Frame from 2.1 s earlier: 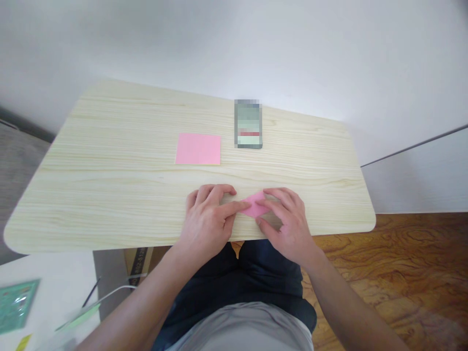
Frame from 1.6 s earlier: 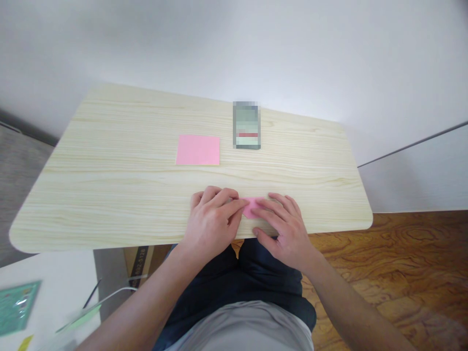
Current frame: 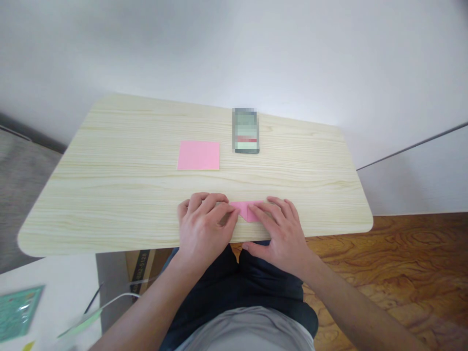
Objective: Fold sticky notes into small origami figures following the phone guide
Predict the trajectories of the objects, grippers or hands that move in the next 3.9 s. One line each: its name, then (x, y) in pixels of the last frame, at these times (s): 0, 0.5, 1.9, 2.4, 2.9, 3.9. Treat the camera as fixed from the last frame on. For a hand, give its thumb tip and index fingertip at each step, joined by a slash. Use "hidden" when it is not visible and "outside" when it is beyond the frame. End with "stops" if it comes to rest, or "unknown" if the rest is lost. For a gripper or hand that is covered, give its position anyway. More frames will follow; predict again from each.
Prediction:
folded pink sticky note: (247, 211) (246, 214) stops
left hand: (234, 210)/(233, 214) (238, 212)/(236, 211) (237, 222)/(237, 217) (241, 223)/(241, 221) (240, 225)/(238, 223) (238, 229)/(244, 219)
right hand: (245, 247)/(250, 208) (249, 244)/(248, 217) (257, 232)/(253, 231) (252, 222)/(253, 223) stops

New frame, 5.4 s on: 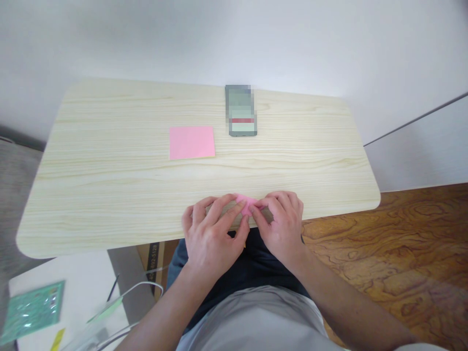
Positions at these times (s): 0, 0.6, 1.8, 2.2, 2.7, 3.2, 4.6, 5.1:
folded pink sticky note: (247, 204) (248, 205) (249, 204) (247, 208) (245, 213) (246, 219) stops
left hand: (243, 217)/(247, 205) (243, 217)/(245, 205) (241, 215)/(245, 208) (238, 211)/(242, 204) (237, 207)/(241, 204) (238, 219)/(245, 216) (237, 229)/(243, 226) (239, 226)/(241, 228)
right hand: (254, 207)/(257, 208) (257, 209)/(257, 207) (255, 225)/(249, 218) (253, 215)/(248, 209) (252, 215)/(248, 209) (257, 228)/(249, 220) (257, 225)/(253, 226) (259, 220)/(259, 221)

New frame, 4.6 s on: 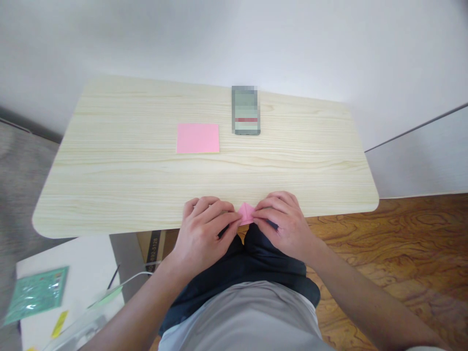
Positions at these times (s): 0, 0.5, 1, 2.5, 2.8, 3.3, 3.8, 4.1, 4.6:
folded pink sticky note: (246, 214) (247, 213) (247, 213) (248, 221) (252, 202) (247, 152) (244, 146) (244, 150) (246, 145)
left hand: (237, 222)/(242, 219) (239, 219)/(241, 221) (238, 217)/(240, 219) (231, 232)/(245, 230) (243, 207)/(247, 208) (244, 146)/(244, 145) (238, 142)/(237, 141) (240, 147)/(241, 145) (234, 141)/(240, 140)
right hand: (256, 219)/(252, 219) (258, 215)/(258, 216) (259, 213)/(261, 214) (259, 231)/(250, 230) (263, 204)/(258, 206) (250, 148)/(252, 146) (249, 144)/(251, 141) (248, 147)/(250, 145) (254, 143)/(253, 140)

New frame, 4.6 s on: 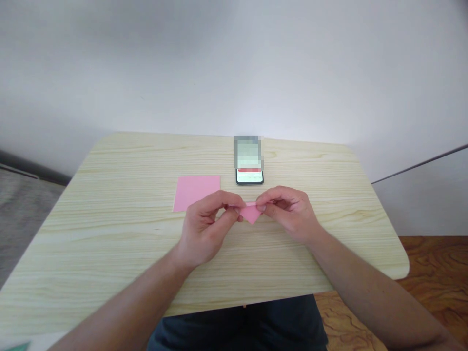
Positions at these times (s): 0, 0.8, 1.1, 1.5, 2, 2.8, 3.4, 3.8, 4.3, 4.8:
left hand: (238, 208)/(245, 207) (235, 214)/(244, 212) (234, 212)/(242, 211) (244, 212)/(244, 208) (249, 213)/(250, 215) (249, 213)/(250, 218) (248, 211)/(247, 213) (248, 211)/(247, 213) (244, 209)/(245, 212) (236, 203)/(236, 208)
right hand: (260, 209)/(259, 204) (260, 208)/(259, 202) (261, 206)/(259, 207) (258, 213)/(255, 213) (257, 214)/(254, 210) (257, 213)/(251, 216) (261, 209)/(257, 212) (261, 209)/(258, 212) (261, 206)/(261, 208) (265, 203)/(265, 205)

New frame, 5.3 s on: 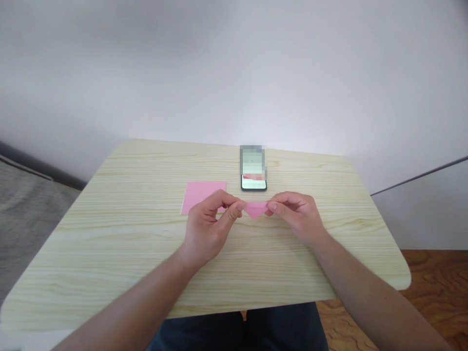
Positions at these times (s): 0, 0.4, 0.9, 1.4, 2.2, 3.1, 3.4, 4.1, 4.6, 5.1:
left hand: (243, 206)/(242, 211) (250, 210)/(248, 211) (252, 213)/(255, 209) (252, 215)/(258, 210) (252, 216)/(254, 214) (251, 216)/(255, 213) (252, 215)/(256, 211) (256, 218)/(258, 214) (255, 215)/(259, 211) (251, 213)/(254, 205)
right hand: (270, 207)/(268, 208) (268, 206)/(268, 206) (266, 212)/(263, 206) (266, 211)/(265, 210) (264, 212)/(267, 210) (264, 215)/(266, 212) (264, 215)/(266, 213) (263, 217)/(268, 217) (262, 214)/(263, 209) (263, 212)/(262, 208)

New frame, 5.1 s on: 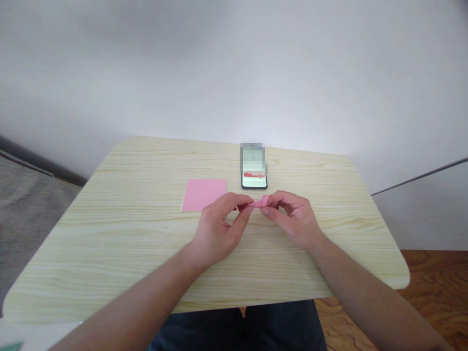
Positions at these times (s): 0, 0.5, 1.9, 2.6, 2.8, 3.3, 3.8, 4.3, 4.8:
right hand: (263, 210)/(262, 206) (259, 218)/(252, 207) (263, 211)/(266, 207) (266, 211)/(262, 207) (266, 208)/(263, 210) (267, 207)/(263, 210) (267, 209)/(263, 210) (266, 208)/(265, 212) (264, 214)/(264, 215)

